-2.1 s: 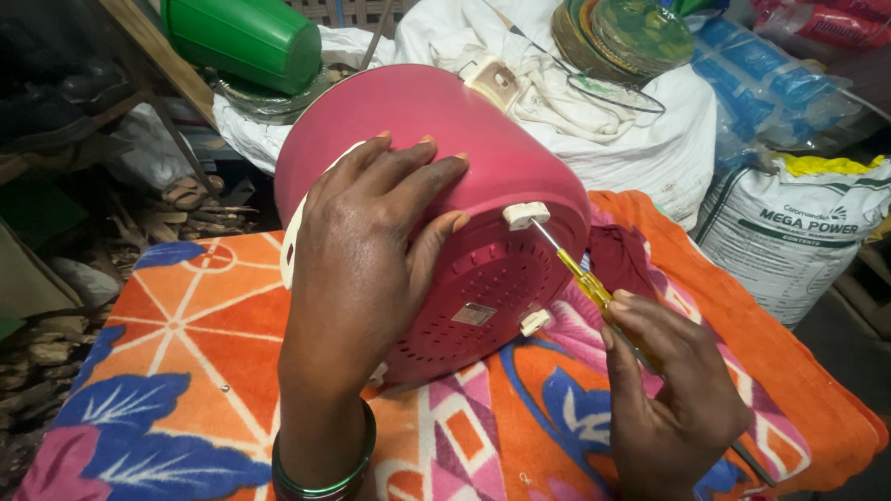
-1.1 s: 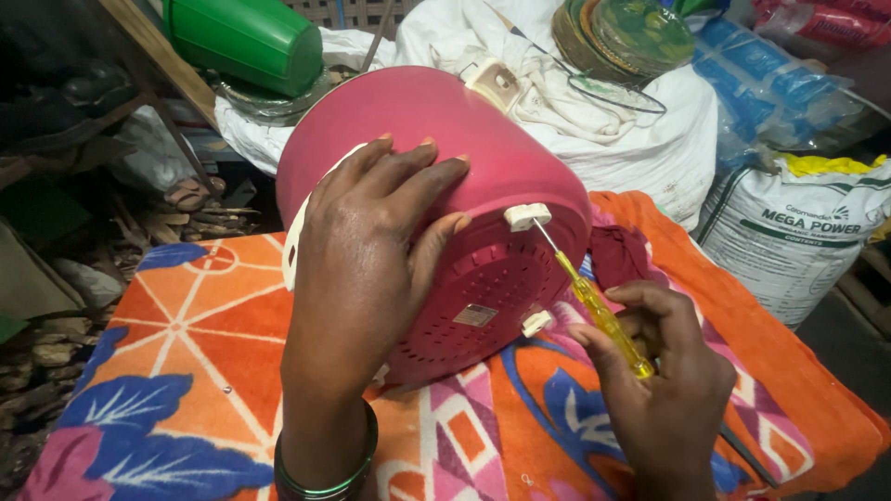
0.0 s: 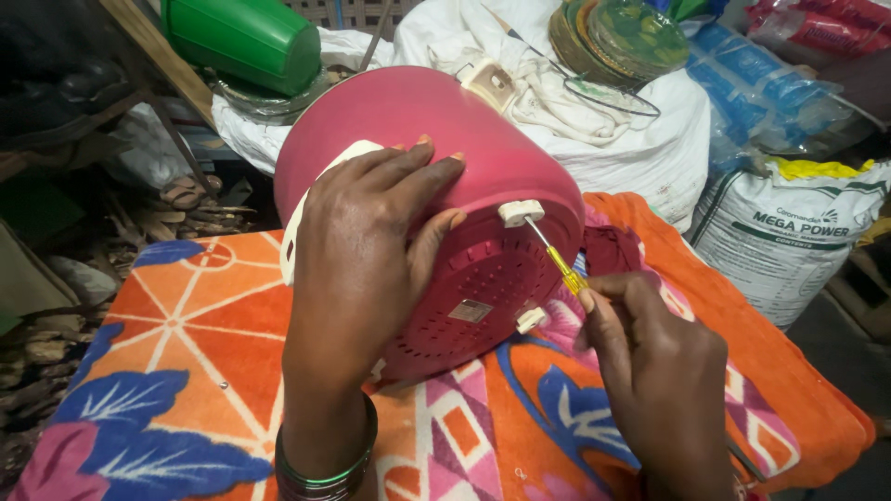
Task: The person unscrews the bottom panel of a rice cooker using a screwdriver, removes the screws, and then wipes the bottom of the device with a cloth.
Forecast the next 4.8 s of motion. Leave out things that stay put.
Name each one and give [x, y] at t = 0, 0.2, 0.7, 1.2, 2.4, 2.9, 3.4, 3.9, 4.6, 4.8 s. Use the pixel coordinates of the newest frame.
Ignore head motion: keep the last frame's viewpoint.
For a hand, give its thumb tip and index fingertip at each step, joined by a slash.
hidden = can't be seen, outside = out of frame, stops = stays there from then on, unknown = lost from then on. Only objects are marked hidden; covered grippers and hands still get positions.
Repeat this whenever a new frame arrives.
yellow-handled screwdriver: [572, 280] [579, 288] [574, 278] [572, 283] [575, 282] [563, 267] [579, 293] [578, 283] [555, 263] [551, 264]
left hand: [455, 214]/[449, 164] [453, 217]/[447, 162] [455, 216]/[449, 163] [455, 219]/[449, 166] [456, 222]/[447, 169] [458, 224]/[452, 173] [456, 223]/[450, 168] [455, 221]/[452, 165] [471, 235]/[450, 172] [468, 235]/[450, 174]
right hand: [590, 296]/[592, 292] [565, 305]/[593, 267] [578, 293]/[587, 276] [551, 292]/[572, 264] [559, 288]/[575, 263] [576, 274]/[557, 268] [580, 314]/[573, 273] [564, 292]/[565, 255] stops

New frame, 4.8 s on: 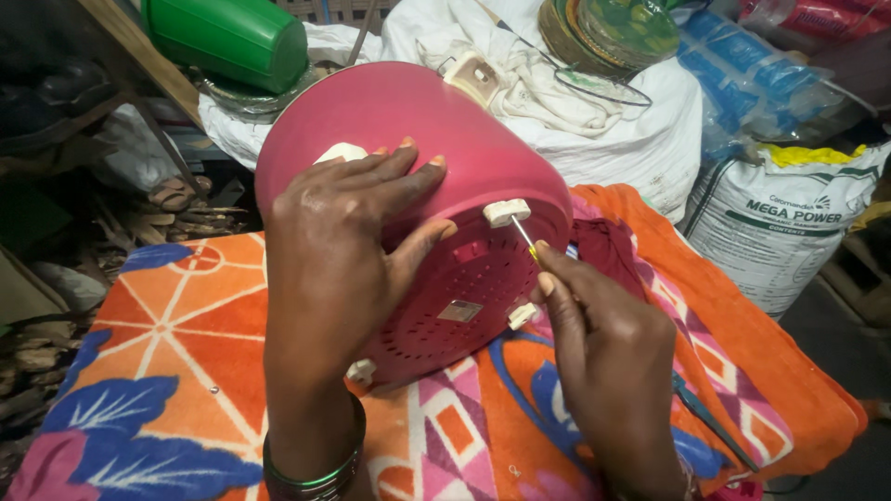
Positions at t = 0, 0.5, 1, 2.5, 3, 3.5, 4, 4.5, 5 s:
pink rice cooker: [416, 218] [414, 212] [425, 209] [433, 206] [430, 212] stops
yellow-handled screwdriver: [536, 256] [551, 247] [559, 262] [557, 234] [553, 240] [589, 275] [528, 400] [512, 405] [509, 408]
left hand: [451, 228]/[432, 167] [451, 214]/[444, 159] [451, 219]/[441, 159] [464, 215]/[451, 157] [461, 214]/[451, 158] [455, 211]/[446, 154] [322, 317]/[298, 267] [179, 419]/[170, 400] [204, 390]/[199, 383]
right hand: [545, 281]/[543, 245] [570, 250]/[546, 232] [576, 272]/[553, 248] [557, 252]/[559, 231] [563, 254]/[556, 229] [591, 297]/[594, 265] [517, 404]/[515, 379] [507, 415]/[508, 390] [504, 420]/[505, 393]

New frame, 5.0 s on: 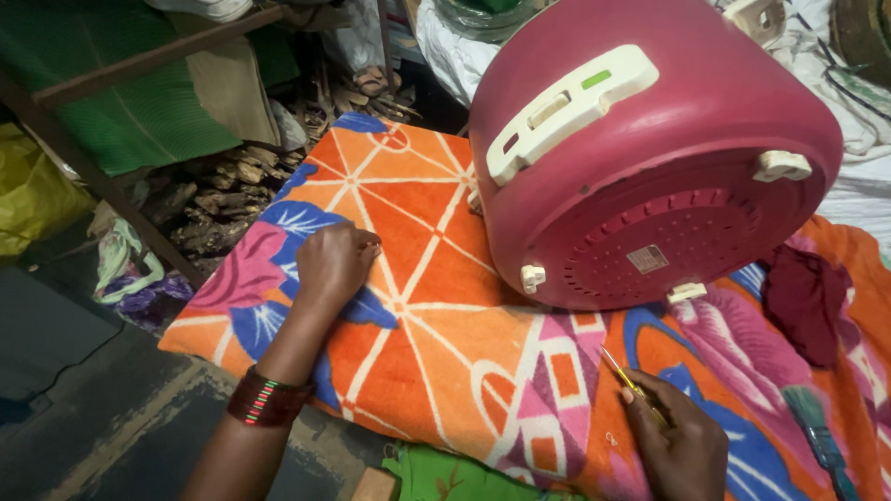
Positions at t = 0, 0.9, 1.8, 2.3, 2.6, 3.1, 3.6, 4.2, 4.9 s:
yellow-handled screwdriver: [633, 387] [639, 397] [731, 422] [713, 419] [715, 420] [708, 416] [717, 415] [710, 417] [724, 407]
small metal screw: [376, 246] [493, 308] [682, 384] [664, 389] [667, 390] [659, 393] [666, 387] [660, 385] [681, 383]
left hand: [375, 250]/[373, 243] [487, 310]/[485, 302] [679, 386]/[683, 382] [662, 384]/[667, 386] [663, 385]/[667, 388] [659, 389]/[663, 391] [656, 345]/[654, 334] [750, 158]/[730, 58] [741, 169]/[697, 66]
right hand: [625, 395]/[634, 372] [630, 401]/[637, 378] [694, 397]/[694, 385] [673, 398]/[677, 386] [670, 396]/[677, 386] [669, 401]/[675, 392] [676, 397]/[680, 390] [669, 393]/[673, 386] [695, 391]/[691, 382]

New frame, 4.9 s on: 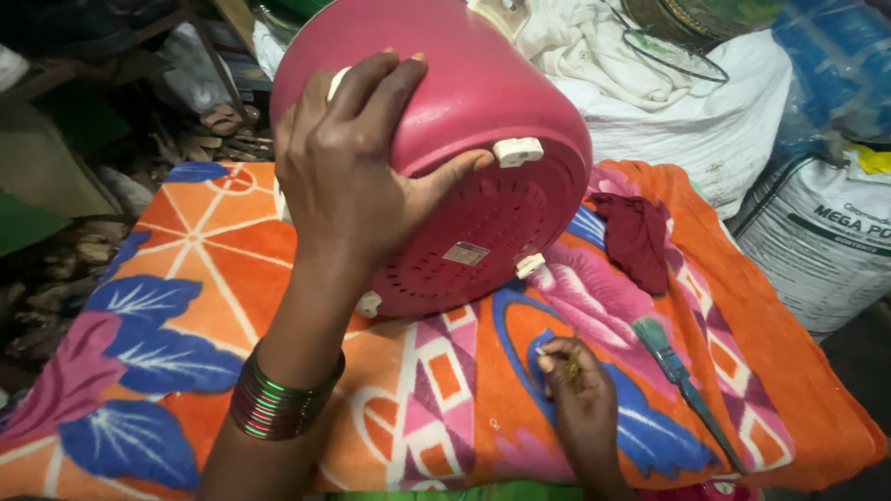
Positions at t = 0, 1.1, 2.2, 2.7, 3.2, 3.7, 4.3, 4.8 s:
pink rice cooker: [432, 156] [419, 150] [432, 149] [462, 197] [448, 182] [433, 175] [431, 174] [426, 182]
yellow-handled screwdriver: [572, 367] hidden hidden hidden [618, 208] [610, 189] [626, 195] [636, 204]
left hand: [485, 158]/[411, 68] [400, 281]/[296, 175] [382, 259]/[295, 165] [370, 199]/[274, 100] [332, 114]/[284, 24] [315, 101]/[274, 29] [278, 121]/[241, 45] [191, 180]/[205, 108]
right hand: [547, 360]/[544, 352] [536, 208]/[539, 181] [585, 186]/[567, 171] [596, 208]/[586, 192] [603, 209]/[600, 201] [597, 196]/[603, 197] [602, 197]/[604, 190] [615, 199]/[618, 188]

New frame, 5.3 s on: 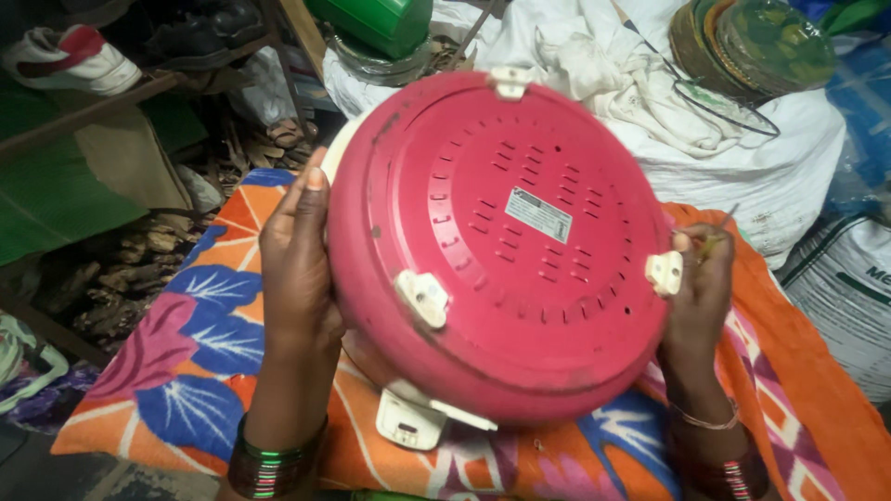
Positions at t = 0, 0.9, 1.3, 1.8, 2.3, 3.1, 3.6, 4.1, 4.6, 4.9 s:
pink rice cooker: [498, 253] [449, 256] [449, 247] stops
yellow-handled screwdriver: [710, 242] [655, 211] [653, 160] [566, 198] [557, 197] [559, 201] [556, 198] [561, 204] [553, 193] [570, 189]
small metal screw: hidden hidden [611, 175] [537, 221] [531, 218] [531, 219] hidden hidden hidden [533, 217]
left hand: [312, 173]/[331, 144] [299, 192]/[318, 185] [280, 131]/[287, 110] [473, 160]/[475, 127] [488, 201]/[483, 173] [486, 206]/[482, 175] [489, 207]/[483, 174] [486, 210]/[483, 175] stops
right hand: [684, 237]/[685, 234] [627, 204]/[628, 202] [620, 180]/[613, 179] [549, 222]/[548, 216] [544, 224]/[539, 205] [550, 226]/[544, 213] [537, 229]/[557, 212] [551, 229]/[540, 220] [531, 224]/[553, 208] [553, 208]/[545, 201]

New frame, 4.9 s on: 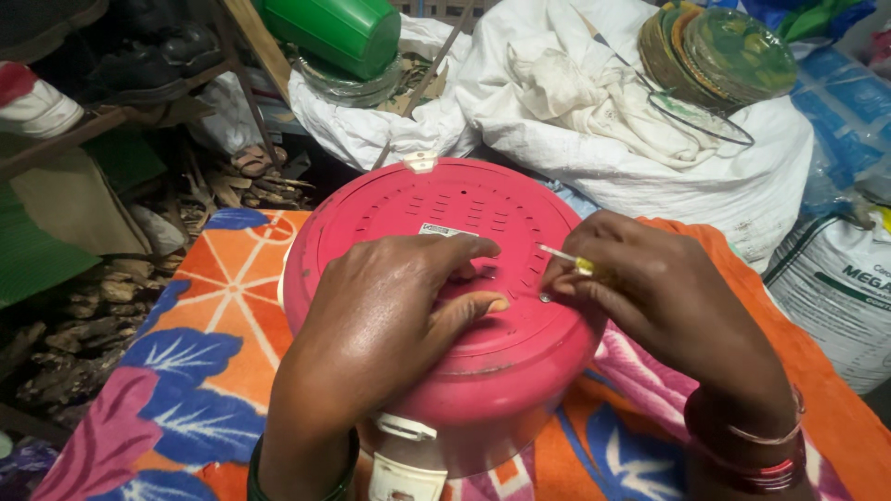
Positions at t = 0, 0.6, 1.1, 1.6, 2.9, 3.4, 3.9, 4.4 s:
yellow-handled screwdriver: [583, 264] [574, 260] [568, 271] [570, 278] [577, 286] [574, 300] [567, 291] [563, 297]
left hand: [492, 305]/[483, 260] [491, 308]/[486, 257] [491, 309]/[486, 260] [501, 313]/[494, 254] [572, 373]/[518, 292] [551, 389]/[499, 315] [552, 382]/[499, 305] [549, 393]/[497, 306]
right hand: [567, 288]/[557, 277] [550, 297]/[557, 277] [544, 305]/[559, 285] [555, 307]/[551, 291] [561, 315]/[556, 292] [569, 324]/[542, 301] [534, 318]/[547, 282] [547, 320]/[532, 290]

